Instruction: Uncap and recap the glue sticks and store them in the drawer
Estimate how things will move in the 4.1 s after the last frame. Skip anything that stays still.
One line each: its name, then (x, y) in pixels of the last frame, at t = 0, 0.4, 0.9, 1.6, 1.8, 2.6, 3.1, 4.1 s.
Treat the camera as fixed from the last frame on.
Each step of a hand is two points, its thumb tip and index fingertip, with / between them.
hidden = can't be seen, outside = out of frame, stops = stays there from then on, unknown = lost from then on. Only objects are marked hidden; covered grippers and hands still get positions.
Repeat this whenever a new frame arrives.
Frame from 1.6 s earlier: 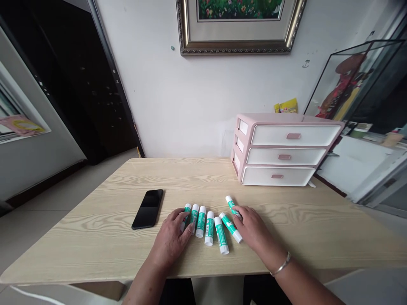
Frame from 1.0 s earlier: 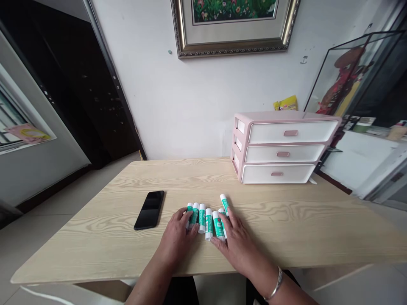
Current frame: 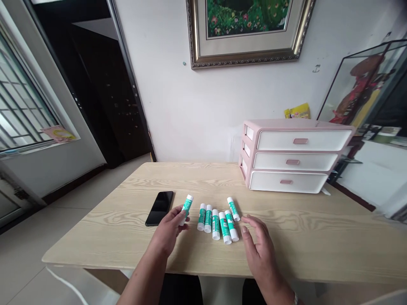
green and white glue stick: (186, 208) (195, 234) (208, 265) (212, 300) (202, 267) (185, 212) (177, 210) (169, 215)
white glue stick cap: hidden hidden hidden hidden (280, 233) (262, 208) (255, 210) (253, 212)
left hand: (185, 208)/(189, 208) (197, 234)/(200, 225) (219, 277)/(219, 264) outside unknown
right hand: (245, 229)/(242, 220) (207, 247)/(204, 232) (216, 254)/(217, 262) (226, 274)/(236, 282) (269, 219)/(271, 230) (257, 207)/(258, 207) (252, 211)/(253, 213) (258, 210)/(255, 206)

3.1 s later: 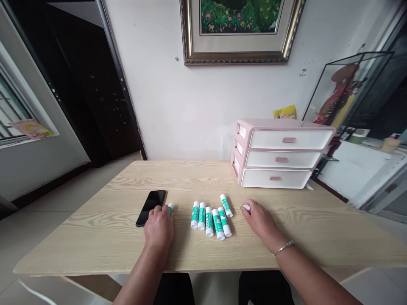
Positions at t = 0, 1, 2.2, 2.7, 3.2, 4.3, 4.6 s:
green and white glue stick: (170, 209) (162, 215) stops
green and white glue stick: (195, 214) (194, 210) (222, 283) (180, 220) (174, 210) (168, 216) (168, 216)
white glue stick cap: hidden hidden hidden (262, 212) (260, 208) (250, 208) (250, 208)
left hand: (169, 212)/(168, 212) (192, 214)/(191, 213) outside/(235, 290) (179, 222)/(179, 212) (173, 217)/(174, 215) (203, 215)/(201, 211) (196, 215)/(197, 213)
right hand: (243, 207)/(245, 209) (249, 206)/(246, 203) (234, 253)/(224, 257) (264, 205)/(263, 200) (258, 208)/(257, 202) (236, 221)/(231, 217) (235, 220)/(231, 217)

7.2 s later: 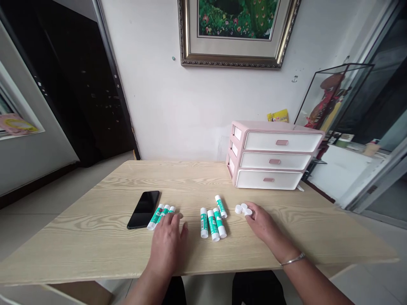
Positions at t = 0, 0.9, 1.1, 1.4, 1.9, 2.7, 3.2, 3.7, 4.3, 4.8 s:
green and white glue stick: (203, 223) (199, 221) (206, 252) (206, 268) (185, 275) (177, 214) (171, 223) stops
green and white glue stick: (213, 225) (213, 225) (213, 225) (213, 225) (213, 225) (213, 225) (213, 225) (209, 224) (194, 238) (211, 273)
white glue stick cap: hidden hidden hidden hidden hidden (259, 213) (247, 212) (251, 213) stops
left hand: (185, 223)/(184, 217) (196, 228)/(197, 224) (210, 257)/(211, 246) (219, 273)/(220, 258) (197, 268)/(198, 268) (175, 222)/(179, 217) (191, 226)/(193, 224) (198, 237)/(202, 243) (204, 234)/(205, 241) (225, 283)/(221, 272)
right hand: (250, 214)/(246, 203) (227, 221)/(222, 217) (209, 233)/(208, 240) (210, 245)/(202, 249) unknown

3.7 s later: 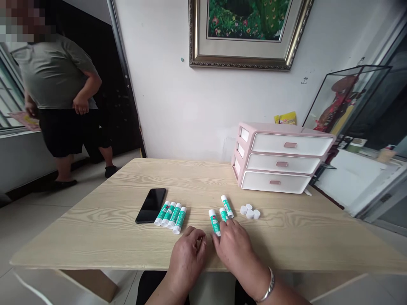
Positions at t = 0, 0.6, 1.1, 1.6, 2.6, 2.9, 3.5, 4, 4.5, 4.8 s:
green and white glue stick: (215, 223) (200, 235) (218, 272) (205, 244) (190, 213) (191, 213) (191, 221) stops
green and white glue stick: (224, 215) (223, 223) (223, 223) (223, 223) (223, 223) (223, 223) (218, 221) (206, 239) (214, 251) (222, 265)
white glue stick cap: hidden hidden hidden (276, 238) (268, 215) (262, 213) stops
left hand: (204, 235)/(207, 242) (210, 232)/(210, 240) (230, 281)/(226, 270) unknown
right hand: (216, 231)/(219, 232) (209, 246)/(208, 257) (219, 249)/(213, 252) (269, 227)/(260, 227) (266, 216)/(263, 212) (265, 217)/(261, 208) (222, 229)/(218, 219) (218, 242)/(213, 239) (226, 236)/(223, 244) (221, 244)/(221, 252)

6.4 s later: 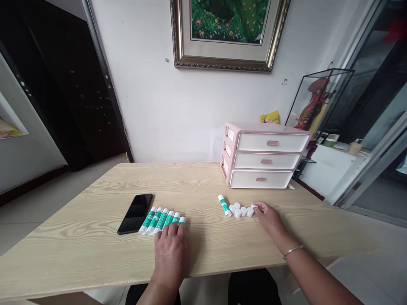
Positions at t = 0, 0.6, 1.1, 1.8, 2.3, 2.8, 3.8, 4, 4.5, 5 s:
green and white glue stick: (182, 222) (181, 222) (176, 229) stops
green and white glue stick: (225, 205) (225, 205) (222, 202) (191, 246) (202, 294) (184, 268) (188, 247) (188, 244) (191, 234) (191, 228)
white glue stick cap: (254, 206) (242, 204) stops
white glue stick cap: hidden hidden hidden hidden hidden (235, 234) (258, 206) (254, 211) stops
left hand: (181, 230)/(183, 232) (181, 232)/(184, 232) (183, 233)/(185, 234) (197, 243)/(204, 238) outside/(218, 296) (190, 273)/(192, 268) (194, 249)/(190, 234) (192, 247)/(187, 230) (192, 248)/(194, 226) (185, 237)/(191, 226)
right hand: (254, 206)/(250, 204) (246, 201)/(242, 200) (223, 206)/(221, 201) (197, 248)/(190, 235) (205, 267)/(196, 272) (237, 220)/(233, 223) (256, 206)/(256, 204) (251, 207)/(250, 205) (194, 231)/(189, 225) (195, 225)/(196, 212)

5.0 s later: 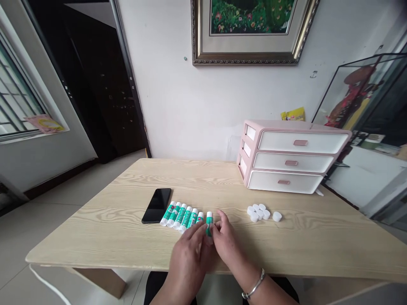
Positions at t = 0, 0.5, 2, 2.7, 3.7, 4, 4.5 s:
green and white glue stick: (167, 213) (171, 206) (193, 207) stops
green and white glue stick: (174, 214) (177, 210) (197, 218) (200, 221) stops
green and white glue stick: (180, 216) (183, 209) (200, 230) (205, 234) stops
green and white glue stick: (186, 219) (188, 214) (215, 226) stops
green and white glue stick: (192, 219) (194, 218) (211, 208) stops
green and white glue stick: (199, 219) (200, 221) (216, 205) stops
green and white glue stick: (209, 225) (207, 220) (226, 205) (227, 207) (232, 222) stops
left hand: (205, 233)/(210, 223) (186, 222)/(185, 212) (185, 226)/(193, 207) (187, 224)/(189, 217) (191, 228)/(201, 234) (183, 223)/(182, 279) (153, 216)/(163, 280)
right hand: (212, 222)/(213, 210) (196, 244)/(192, 224) (227, 212)/(222, 194) (231, 213)/(227, 212) (240, 229)/(230, 238) (247, 224)/(253, 271) (259, 203)/(258, 264)

